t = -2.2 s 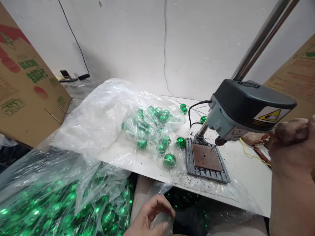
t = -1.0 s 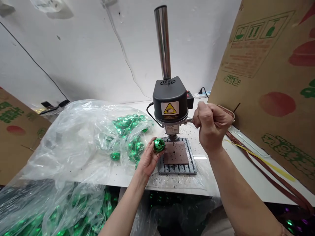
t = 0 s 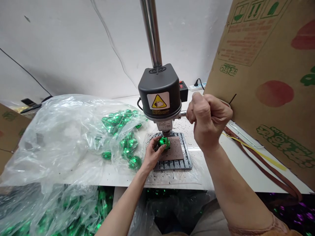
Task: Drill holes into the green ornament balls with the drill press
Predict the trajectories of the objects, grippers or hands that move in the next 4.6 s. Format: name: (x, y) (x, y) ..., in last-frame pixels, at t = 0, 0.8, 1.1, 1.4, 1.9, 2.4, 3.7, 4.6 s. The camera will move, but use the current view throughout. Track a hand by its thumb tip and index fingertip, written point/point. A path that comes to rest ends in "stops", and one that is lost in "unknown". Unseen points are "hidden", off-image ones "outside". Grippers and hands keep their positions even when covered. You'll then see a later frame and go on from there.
shiny green ornament ball: (164, 143) (166, 145) (169, 145) (169, 146) (169, 145) (169, 145) (172, 194) hidden
left hand: (165, 144)/(162, 137) (170, 148)/(164, 139) (173, 149)/(168, 138) (173, 149)/(168, 139) (173, 149)/(167, 139) (174, 149)/(168, 139) (179, 204)/(179, 193) (143, 127)/(143, 122)
right hand: (196, 94)/(198, 120) (191, 79)/(195, 108) (183, 61)/(192, 93) (189, 78)/(194, 106) (195, 111)/(201, 134) (194, 121)/(207, 139) (194, 93)/(203, 121) (194, 96)/(202, 122)

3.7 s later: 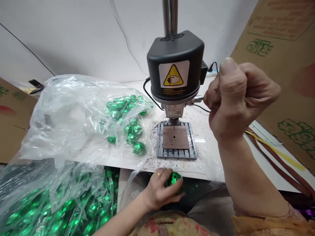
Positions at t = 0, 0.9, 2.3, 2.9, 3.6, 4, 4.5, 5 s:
drill press feed lever: (202, 99) (200, 95) (205, 98) (207, 98) (207, 93) (206, 93) (205, 100) (203, 102)
shiny green ornament ball: (143, 112) (146, 109) (159, 132) (167, 134) (175, 131) stops
left hand: (181, 189)/(182, 179) (147, 113)/(147, 108) (153, 123)/(159, 127) (165, 131)/(162, 126) (174, 135)/(170, 126) (179, 138)/(174, 127) stops
right hand: (224, 63)/(229, 104) (223, 67)/(226, 106) (226, 73)/(222, 109) (225, 65)/(219, 106) (229, 12)/(222, 69) (221, 20)/(223, 69) (224, 84)/(218, 120) (217, 104)/(223, 129)

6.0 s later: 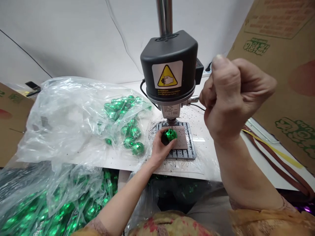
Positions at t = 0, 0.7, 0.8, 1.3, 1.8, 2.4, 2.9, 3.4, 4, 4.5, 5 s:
shiny green ornament ball: (135, 132) (135, 132) (135, 132) (136, 131) (145, 126) (167, 130) (170, 133) (174, 135) stops
left hand: (174, 139)/(168, 130) (159, 154)/(165, 148) (156, 139)/(163, 135) (136, 135)/(138, 129) (148, 123)/(147, 119) (169, 133)/(165, 124) (174, 138)/(170, 127) (178, 139)/(172, 128) stops
right hand: (218, 60)/(220, 103) (220, 60)/(222, 102) (221, 62)/(221, 101) (222, 63)/(218, 104) (224, 62)/(214, 106) (224, 63)/(215, 105) (222, 64)/(213, 106) (217, 53)/(215, 98) (217, 90)/(214, 122) (209, 108)/(220, 132) (204, 119)/(219, 139)

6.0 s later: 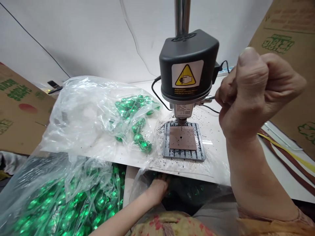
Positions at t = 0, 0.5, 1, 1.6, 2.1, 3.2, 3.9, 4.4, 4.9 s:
drill press feed lever: (212, 98) (212, 99) (213, 99) (217, 97) (220, 94) (215, 100) (211, 104) (214, 98) (212, 100)
shiny green ornament ball: (146, 146) (147, 143) (148, 140) (172, 129) (181, 132) (183, 133) (183, 133) (179, 149) hidden
left hand: (172, 190)/(177, 181) (159, 135)/(158, 136) (151, 144)/(152, 136) (172, 130)/(169, 124) (182, 138)/(176, 126) (186, 140)/(181, 128) (186, 140)/(181, 128) (184, 159)/(175, 145) (176, 192)/(182, 188)
right hand: (245, 52)/(242, 95) (242, 58)/(241, 99) (244, 60)/(241, 102) (244, 57)/(239, 101) (236, 59)/(236, 102) (233, 101)/(236, 129) (215, 120)/(234, 140) (236, 68)/(242, 107) (240, 70)/(246, 109)

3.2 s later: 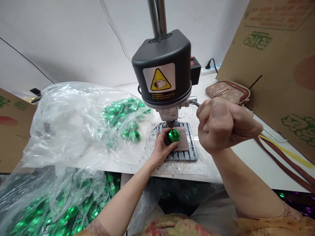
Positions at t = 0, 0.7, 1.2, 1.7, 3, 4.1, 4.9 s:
shiny green ornament ball: (174, 136) (173, 136) (169, 154) hidden hidden hidden hidden
shiny green ornament ball: (135, 136) (135, 136) (135, 136) (135, 136) (165, 134) (174, 136) (174, 136)
left hand: (178, 142)/(173, 129) (179, 142)/(173, 130) (177, 161)/(167, 148) (172, 196)/(178, 191) (168, 137)/(163, 127) (179, 141)/(173, 129) (179, 141)/(173, 129)
right hand: (211, 106)/(219, 132) (199, 123)/(220, 143) (210, 71)/(221, 111) (214, 73)/(225, 113) (215, 78)/(219, 117) (213, 58)/(214, 103) (209, 110)/(222, 132)

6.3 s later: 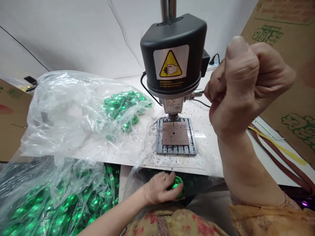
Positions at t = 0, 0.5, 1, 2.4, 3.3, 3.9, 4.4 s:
shiny green ornament ball: (134, 120) (134, 120) (137, 116) (173, 126) (176, 129) stops
left hand: (176, 192)/(182, 183) (149, 139)/(156, 136) (141, 122)/(144, 116) (174, 131)/(170, 119) (178, 136)/(172, 124) stops
right hand: (231, 46)/(238, 93) (233, 46)/(226, 94) (230, 49)/(231, 95) (232, 51)/(229, 97) (223, 29)/(228, 78) (219, 91)/(225, 120) (213, 109)/(226, 131)

